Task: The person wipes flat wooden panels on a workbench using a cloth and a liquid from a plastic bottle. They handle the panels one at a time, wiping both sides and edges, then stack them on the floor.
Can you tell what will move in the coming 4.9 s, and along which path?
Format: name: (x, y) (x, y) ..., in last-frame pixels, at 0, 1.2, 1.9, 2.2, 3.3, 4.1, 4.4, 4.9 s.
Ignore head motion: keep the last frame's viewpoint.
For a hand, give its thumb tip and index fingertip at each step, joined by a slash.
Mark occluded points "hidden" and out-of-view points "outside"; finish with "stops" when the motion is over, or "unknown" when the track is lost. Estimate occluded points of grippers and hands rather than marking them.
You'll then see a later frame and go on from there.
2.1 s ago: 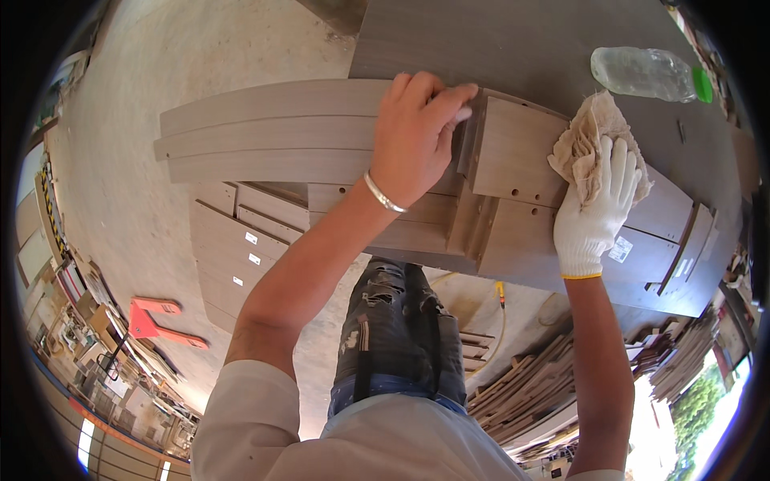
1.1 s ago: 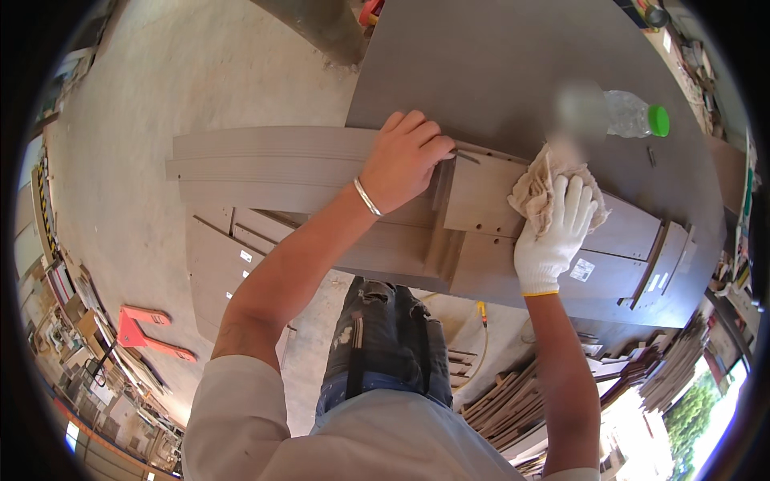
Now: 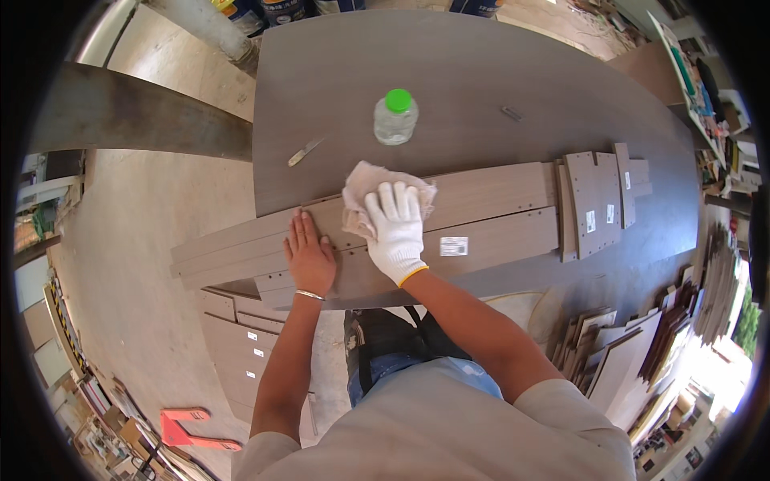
beige cloth rag: (379, 196) (469, 196) (323, 258) (305, 234) (474, 162) (506, 299) (482, 286) (465, 278)
long wooden panel with drilled holes: (445, 250) (445, 250) (445, 250) (445, 250) (445, 250) (450, 230) (442, 246) (442, 246)
left hand: (324, 240)/(302, 215) (398, 252)/(380, 228) (423, 260)/(412, 242) (420, 257)/(405, 237) (389, 244)/(372, 218) (395, 225)/(404, 206) (404, 213)/(402, 161) (399, 211)/(397, 183)
right hand: (371, 225)/(375, 200) (468, 211)/(471, 190) (336, 257)/(319, 250) (330, 251)/(309, 244) (472, 193)/(474, 177) (504, 318)/(499, 312) (486, 298)/(478, 291) (473, 279)/(463, 275)

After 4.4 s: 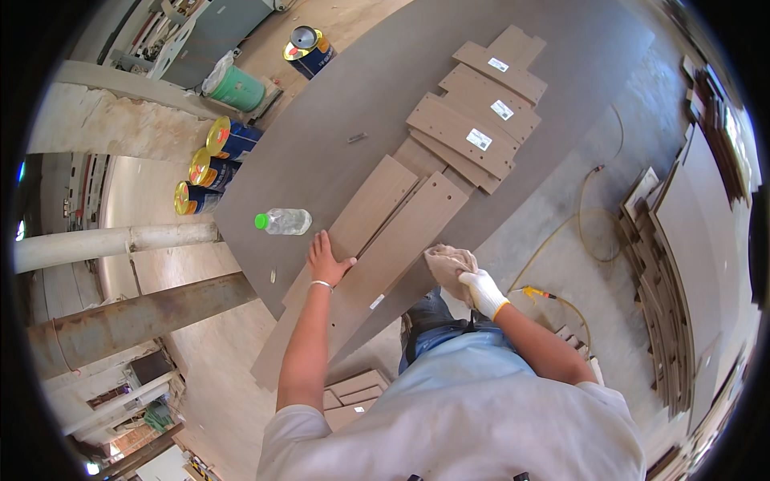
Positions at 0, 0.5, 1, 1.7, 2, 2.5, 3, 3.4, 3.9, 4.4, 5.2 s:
beige cloth rag: (449, 267) (425, 272) (416, 263) (405, 242) (354, 270) (363, 207) (411, 163) (361, 162) (343, 178) (355, 210) (374, 201)
clear plastic bottle with green cap: (284, 221) (284, 221) (284, 221) (284, 221) (284, 221) (284, 221) (297, 198) (286, 193) (296, 205) (290, 217) (290, 217)
left hand: (351, 261)/(323, 232) (342, 264)/(326, 249) (358, 256)/(337, 233) (363, 267)/(341, 250) (341, 282)/(317, 273) (316, 254)/(289, 256) (311, 211)/(294, 200) (297, 198)/(301, 184) (305, 215)/(293, 201) (335, 271)/(311, 262) (345, 289)/(322, 279)
right hand: (457, 275)/(452, 273) (428, 269)/(425, 271) (417, 263)/(417, 269) (404, 270)/(399, 259) (376, 259)/(368, 250) (387, 202)/(382, 198) (420, 160)/(417, 153) (362, 166)/(366, 158) (355, 169)/(344, 172) (363, 233)/(358, 217) (382, 213)/(373, 198)

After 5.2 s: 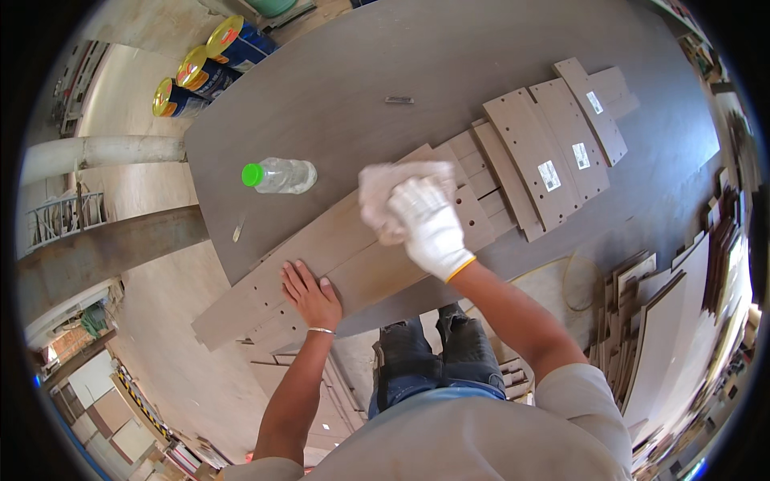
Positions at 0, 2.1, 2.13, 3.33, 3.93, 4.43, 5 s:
beige cloth rag: (401, 195) (387, 258) (407, 248) (441, 243) (330, 217) (430, 140) (285, 305)
left hand: (324, 276)/(299, 257) (321, 277)/(304, 253) (321, 278)/(304, 254) (323, 270)/(308, 245) (338, 270)/(319, 248) (346, 265)/(326, 242) (361, 260)/(344, 239)
right hand: (406, 213)/(401, 191) (407, 260)/(406, 242) (412, 262)/(411, 245) (418, 271)/(420, 247) (348, 217)/(337, 206) (423, 161)/(423, 144) (293, 297)/(285, 299)

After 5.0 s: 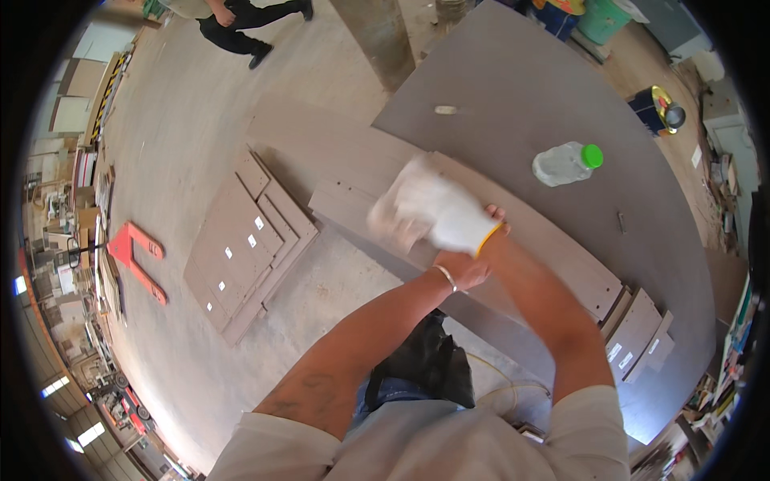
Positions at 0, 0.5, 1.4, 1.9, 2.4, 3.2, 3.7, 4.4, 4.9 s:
beige cloth rag: (403, 207) (428, 160) (571, 281) (385, 243) (553, 262) (427, 205) (455, 237) (403, 260) (536, 320)
left hand: (494, 258)/(501, 230) (490, 262)/(495, 236) (501, 251)/(509, 219) (455, 182)/(474, 164) (511, 313)/(529, 292) (540, 308)/(555, 275) (526, 283)/(550, 267) (542, 299)/(557, 271) (467, 218)/(481, 189)
right hand: (421, 212)/(411, 204) (437, 186)/(431, 156) (557, 295)/(570, 282) (401, 252)/(404, 233) (542, 291)/(549, 269) (450, 243)/(441, 217) (462, 258)/(452, 236) (433, 279)/(420, 271) (517, 336)/(530, 313)

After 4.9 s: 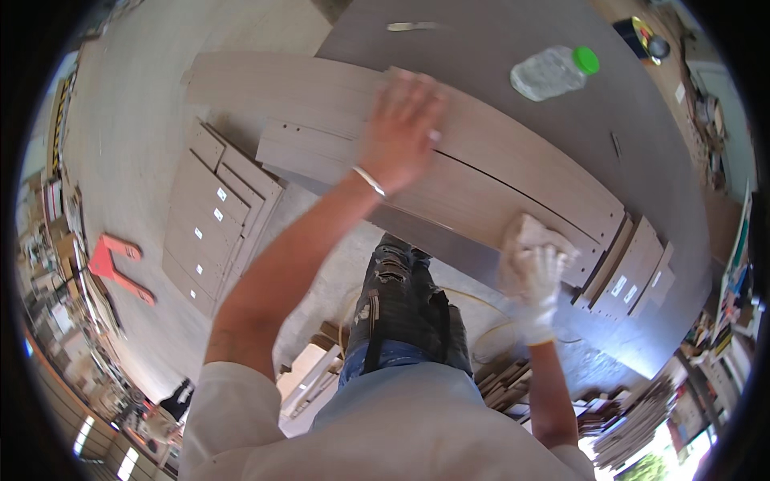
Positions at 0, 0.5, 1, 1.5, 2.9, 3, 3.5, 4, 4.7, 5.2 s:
beige cloth rag: (533, 253) (506, 253) (536, 251) (498, 202) (503, 187) (505, 186) (385, 134) (437, 150) (426, 150) (407, 136)
left hand: (440, 141)/(452, 107) (405, 126)/(417, 92) (401, 122)/(413, 89) (397, 123)/(411, 90) (569, 242)/(581, 219) (571, 231)/(584, 210) (567, 236)/(576, 197) stops
right hand: (514, 273)/(526, 245) (478, 267)/(486, 250) (510, 258)/(519, 245) (486, 225)/(495, 210) (514, 217)/(503, 190) (512, 220)/(502, 192) (430, 173)/(410, 147) (436, 184)/(424, 155) (424, 186)/(414, 152) (412, 176)/(401, 144)

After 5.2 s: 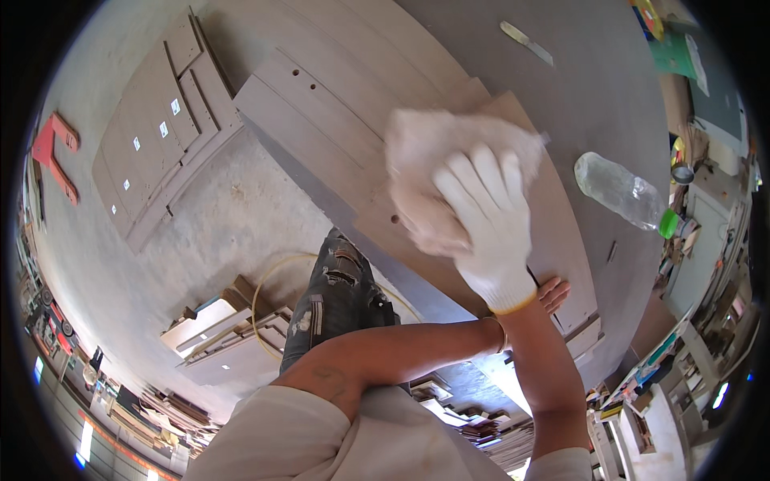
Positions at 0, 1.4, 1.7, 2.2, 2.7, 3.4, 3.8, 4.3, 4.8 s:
beige cloth rag: (455, 174) (531, 259) (555, 249) (554, 254) (559, 257) (566, 255) (571, 251) (484, 200) (625, 269)
left hand: (532, 310)/(562, 289) (522, 326)/(539, 309) (471, 230)/(494, 200) (421, 198)/(441, 149) (421, 188)/(442, 134) (433, 195)/(463, 152) (482, 282)/(511, 247) (511, 307)/(526, 289) (501, 297)/(530, 281)
right hand: (437, 225)/(444, 182) (540, 274)/(548, 250) (557, 262)/(571, 257) (544, 261)/(561, 255) (551, 263)/(574, 250) (555, 258)/(579, 249) (560, 261)/(573, 252) (474, 210)/(480, 193) (619, 281)/(638, 265)

